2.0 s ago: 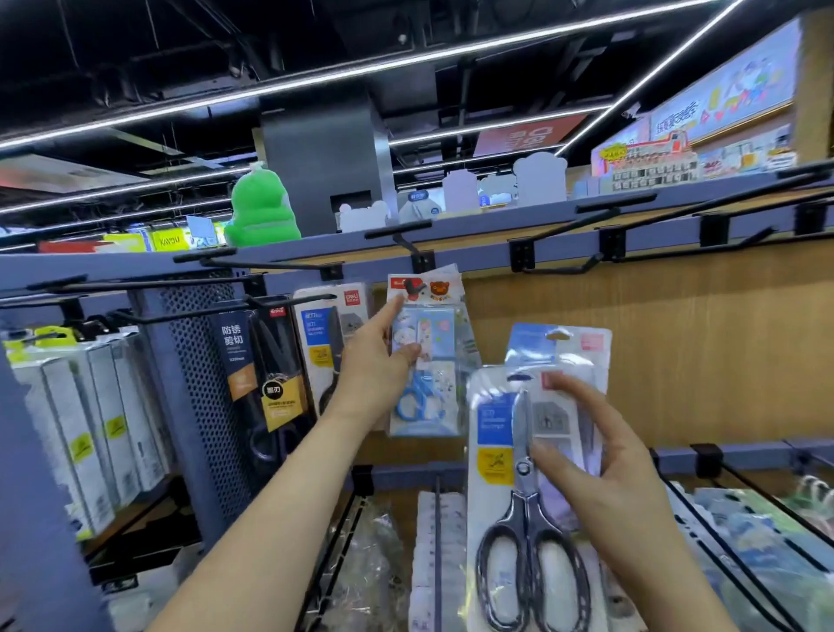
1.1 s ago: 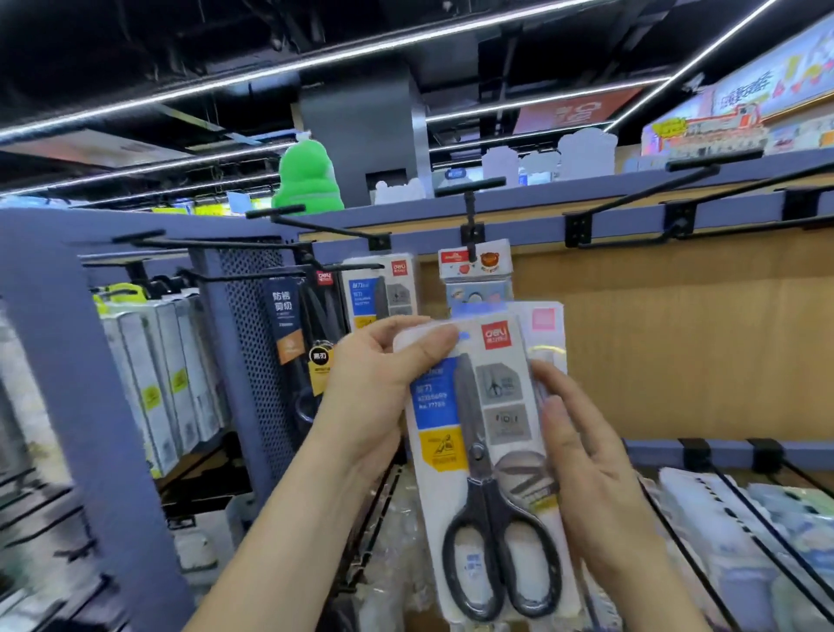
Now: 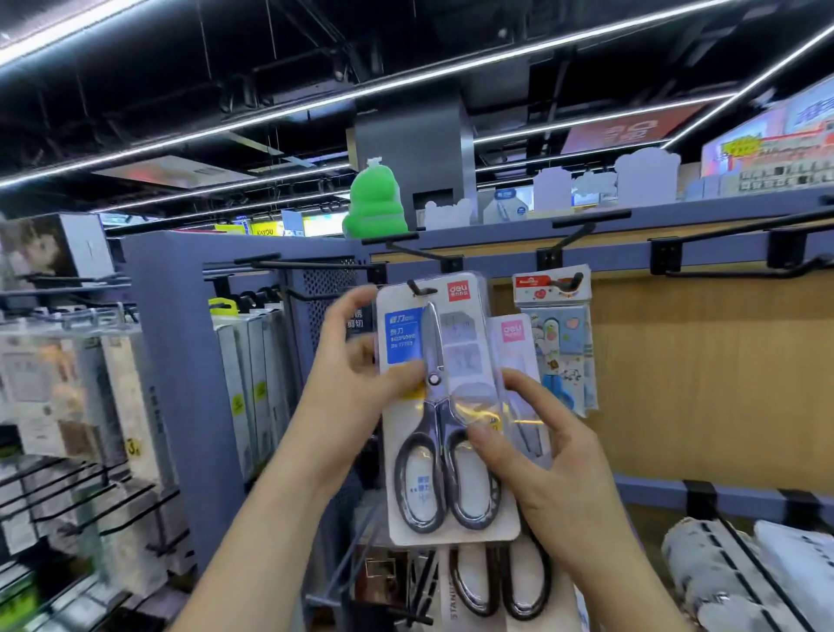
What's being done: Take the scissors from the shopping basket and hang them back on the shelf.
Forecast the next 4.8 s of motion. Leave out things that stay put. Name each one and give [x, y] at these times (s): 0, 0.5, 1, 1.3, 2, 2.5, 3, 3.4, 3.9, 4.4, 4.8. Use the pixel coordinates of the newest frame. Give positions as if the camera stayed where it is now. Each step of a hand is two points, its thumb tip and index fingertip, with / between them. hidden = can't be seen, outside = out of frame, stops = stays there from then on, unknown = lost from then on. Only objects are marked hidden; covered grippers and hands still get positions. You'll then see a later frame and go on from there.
gray scissors in white blister pack: [443, 407] [449, 360] [459, 352] [459, 352] [459, 352] [459, 352] [459, 352] [459, 352] hidden hidden hidden
black scissors on blue-white card: [525, 450] [567, 454] [559, 451] [543, 450] [782, 403] [737, 411] [670, 375] [659, 355] [659, 355] hidden hidden
left hand: [422, 362]/[385, 293] [429, 369]/[415, 309] [453, 335]/[470, 332] [513, 327]/[513, 323] [829, 237]/outside [751, 255]/[745, 247] [634, 378]/[640, 332] [607, 463]/[649, 460] outside unknown
right hand: [481, 432]/[489, 370] [580, 401]/[627, 334] [568, 414]/[556, 397] [576, 409]/[541, 431] outside/[751, 508] [789, 467]/[717, 490] [712, 396]/[680, 432] [730, 448]/[732, 437] outside unknown

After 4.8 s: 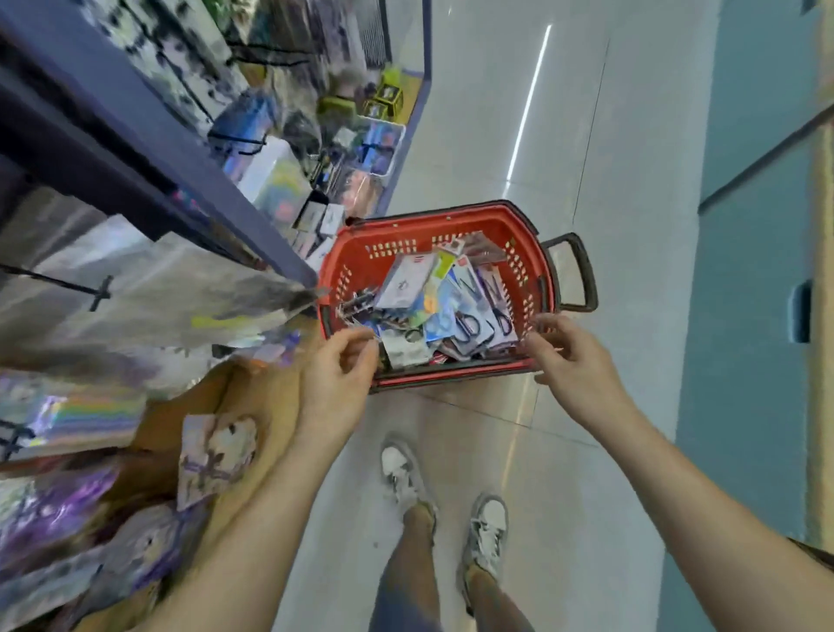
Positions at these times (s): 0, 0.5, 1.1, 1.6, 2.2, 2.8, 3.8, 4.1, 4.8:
gray scissors in white blister pack: [407, 281] [407, 281] [436, 281] [425, 277] [445, 299] [477, 294] [464, 269] [468, 280] [461, 251]
black non-stick scissors on blue-white card: hidden hidden hidden [395, 271] [446, 340] [470, 337] [463, 320] [465, 329] [441, 296]
blue children's scissors pack: hidden hidden hidden hidden hidden hidden hidden [368, 242] [374, 200]
blue children's scissors pack: hidden hidden hidden hidden hidden hidden [406, 262] [381, 251] [386, 199]
blue children's scissors pack: hidden hidden hidden hidden hidden hidden [430, 291] [398, 270] [403, 215]
left hand: [370, 344]/[376, 333] [378, 290]/[371, 280] [368, 317]/[375, 280] [402, 298]/[399, 271] [399, 313]/[369, 304] [398, 307]/[373, 284] [427, 294]/[420, 283] [395, 276]/[387, 266] [397, 236]/[389, 227]
right hand: [522, 336]/[521, 323] [415, 276]/[429, 265] [440, 291]/[431, 275] [435, 251]/[418, 282] [441, 304]/[439, 302] [474, 300]/[472, 290] [454, 282]/[453, 269] [461, 286]/[471, 264] [462, 255]/[445, 251]

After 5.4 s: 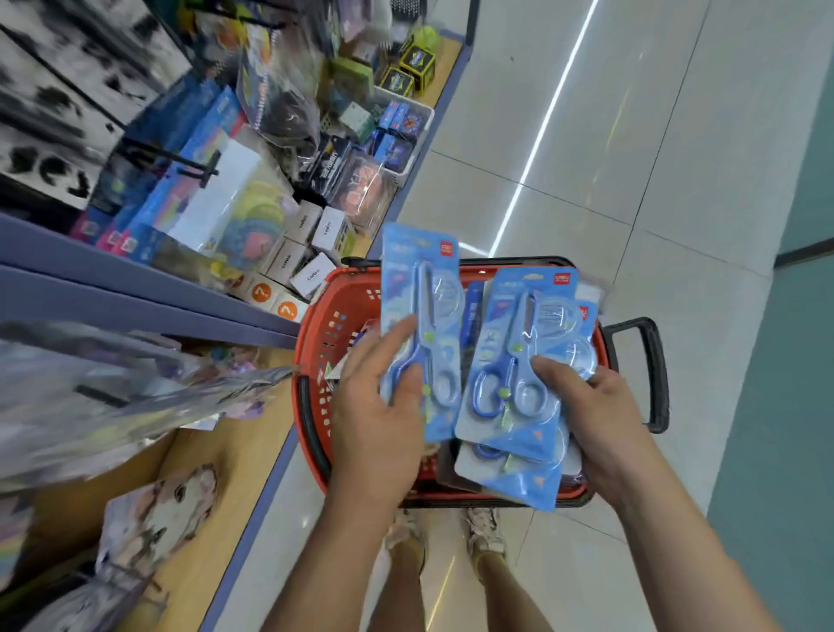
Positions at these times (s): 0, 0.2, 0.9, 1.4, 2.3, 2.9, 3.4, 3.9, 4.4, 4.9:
gray scissors in white blister pack: [538, 363] [583, 367] hidden hidden hidden hidden hidden hidden hidden hidden
blue children's scissors pack: [517, 362] [550, 345] hidden hidden hidden hidden hidden hidden hidden hidden
blue children's scissors pack: [541, 437] [584, 465] hidden hidden hidden hidden hidden hidden hidden hidden
left hand: [413, 360]/[419, 312] [394, 374]/[365, 305] unknown
right hand: [532, 364]/[519, 367] [562, 341]/[547, 359] unknown

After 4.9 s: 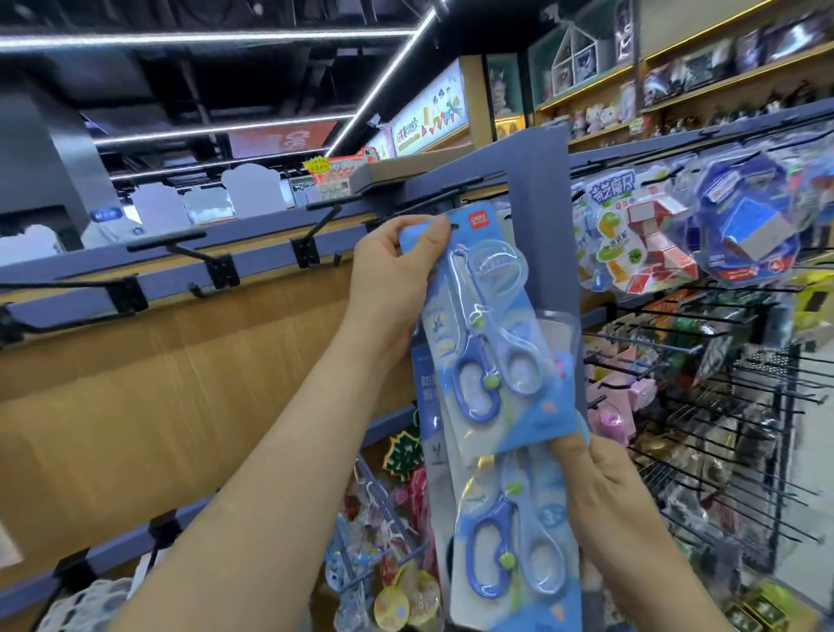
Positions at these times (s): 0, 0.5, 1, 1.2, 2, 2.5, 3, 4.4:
gray scissors in white blister pack: [554, 363] [568, 356] [573, 360] [567, 359] [468, 412] [489, 356] [507, 514] [477, 485]
black non-stick scissors on blue-white card: [434, 450] [455, 458] [492, 481] [490, 484] [429, 472] [425, 499] [425, 518] [385, 511]
blue children's scissors pack: [489, 332] [485, 320] [476, 317] [464, 316] [406, 303] [396, 299] stops
blue children's scissors pack: [515, 528] [534, 505] [563, 506] [565, 510] [519, 514] [501, 508] [464, 363] [447, 302]
left hand: [443, 225]/[443, 233] [465, 216]/[459, 219] [455, 216]/[460, 223] [434, 239]/[430, 224] [381, 292]/[381, 273] [471, 378]/[465, 380] [456, 240]/[456, 238] [408, 246]/[399, 235]
right hand: [555, 420]/[520, 482] [571, 432]/[512, 426] [606, 448]/[548, 410] [598, 442]/[541, 429] [546, 435]/[505, 493] [528, 417]/[510, 490] [483, 429]/[500, 477] [467, 464]/[481, 439]

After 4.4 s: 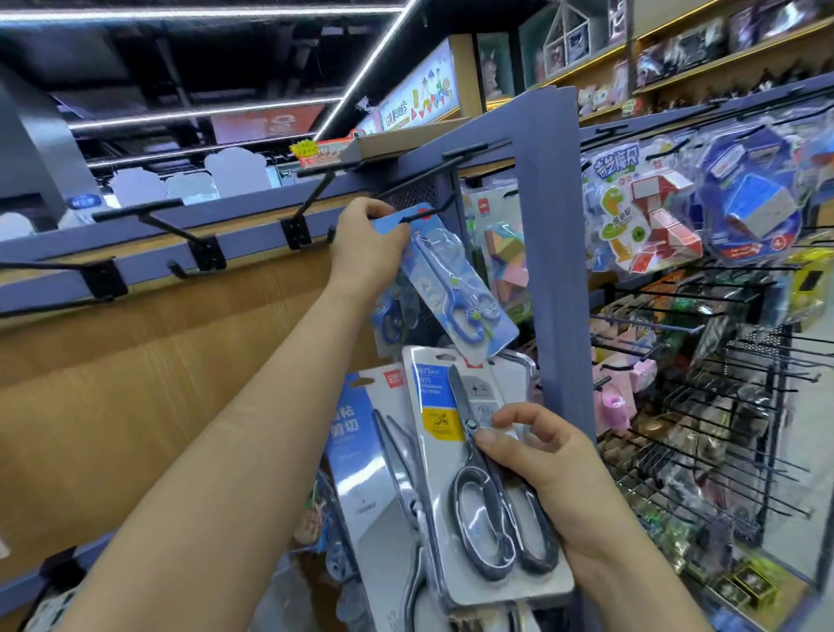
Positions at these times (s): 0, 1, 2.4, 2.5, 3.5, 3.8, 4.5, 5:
gray scissors in white blister pack: [485, 472] [451, 451] [222, 609] outside hidden hidden outside hidden
gray scissors in white blister pack: hidden [492, 380] [124, 530] [72, 570] outside hidden outside outside
black non-stick scissors on blue-white card: [388, 502] [375, 494] [108, 610] outside hidden hidden hidden hidden
blue children's scissors pack: [446, 284] [385, 289] [385, 289] [385, 289] hidden hidden hidden hidden
left hand: [405, 224]/[395, 213] [365, 432]/[368, 407] [191, 597]/[218, 559] outside/[216, 627] unknown
right hand: [474, 450]/[487, 424] [451, 427]/[456, 402] outside/[249, 541] outside/[206, 617] unknown

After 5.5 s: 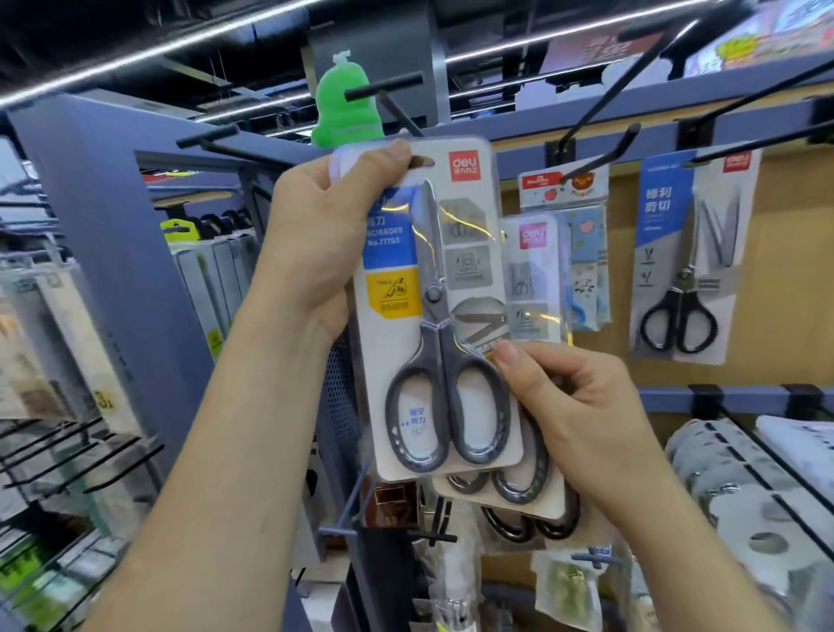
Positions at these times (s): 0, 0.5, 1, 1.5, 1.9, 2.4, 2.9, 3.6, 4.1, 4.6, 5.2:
gray scissors in white blister pack: [430, 310] [439, 293] [452, 269] [447, 200] hidden hidden hidden hidden hidden hidden hidden
gray scissors in white blister pack: [532, 352] [551, 347] [570, 361] [506, 355] [482, 332] [439, 314] [449, 293] [447, 268] [513, 245] stops
black non-stick scissors on blue-white card: [534, 524] [552, 477] [582, 506] [569, 515] [541, 501] [499, 506] [493, 451] [577, 381] [565, 340] [767, 287] outside
left hand: [398, 158]/[415, 172] [414, 279]/[391, 211] [432, 274]/[406, 224] [476, 241]/[468, 227] [439, 200]/[420, 195] [392, 164]/[384, 151] [424, 256]/[405, 210] [428, 258]/[398, 224] [560, 234]/[542, 223] [825, 140]/outside outside
right hand: [504, 342]/[485, 381] [525, 335]/[519, 342] [558, 365]/[642, 259] [514, 402]/[589, 250] [493, 427]/[552, 280] [451, 385]/[477, 306] [497, 382]/[466, 324] [599, 400]/[595, 344] [605, 397]/[596, 442] [787, 363]/[710, 414] outside/[786, 392]

